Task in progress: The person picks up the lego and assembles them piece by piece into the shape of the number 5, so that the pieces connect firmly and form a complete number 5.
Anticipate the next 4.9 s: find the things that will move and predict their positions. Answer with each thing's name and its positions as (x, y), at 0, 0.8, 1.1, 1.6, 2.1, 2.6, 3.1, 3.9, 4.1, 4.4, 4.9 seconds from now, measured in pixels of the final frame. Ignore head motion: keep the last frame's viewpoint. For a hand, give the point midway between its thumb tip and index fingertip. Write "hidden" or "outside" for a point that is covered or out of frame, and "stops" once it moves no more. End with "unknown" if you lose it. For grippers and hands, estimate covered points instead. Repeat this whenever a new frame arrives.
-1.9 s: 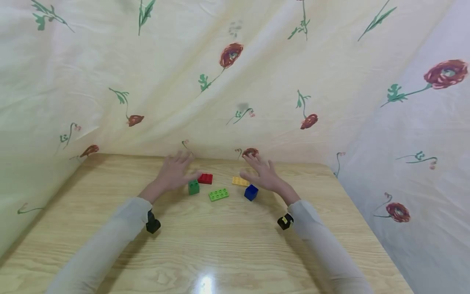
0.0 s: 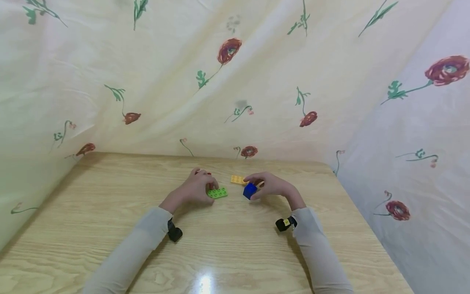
blue square lego brick: (250, 191) (249, 191) (248, 191) (246, 189) (241, 185) (236, 182) (231, 184) (228, 187) stops
right hand: (254, 189) (257, 190) (256, 190) (254, 189) (250, 184) (244, 180) (240, 182) (236, 184) stops

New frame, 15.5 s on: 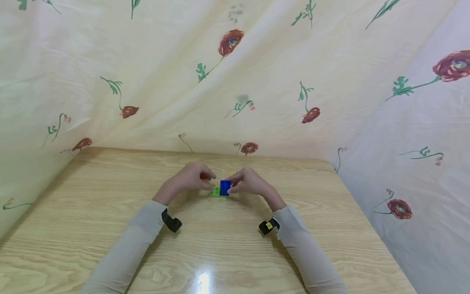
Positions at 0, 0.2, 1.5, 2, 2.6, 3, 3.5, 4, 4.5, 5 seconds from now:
red rectangular lego brick: (203, 176) (203, 176) (203, 175) (204, 175) (208, 171) (212, 171) (216, 173) (220, 178) (222, 182) (223, 182)
left hand: (221, 184) (216, 174) (210, 176) (212, 176) (217, 172) (221, 172) (224, 174) (229, 179) (231, 183) (231, 184)

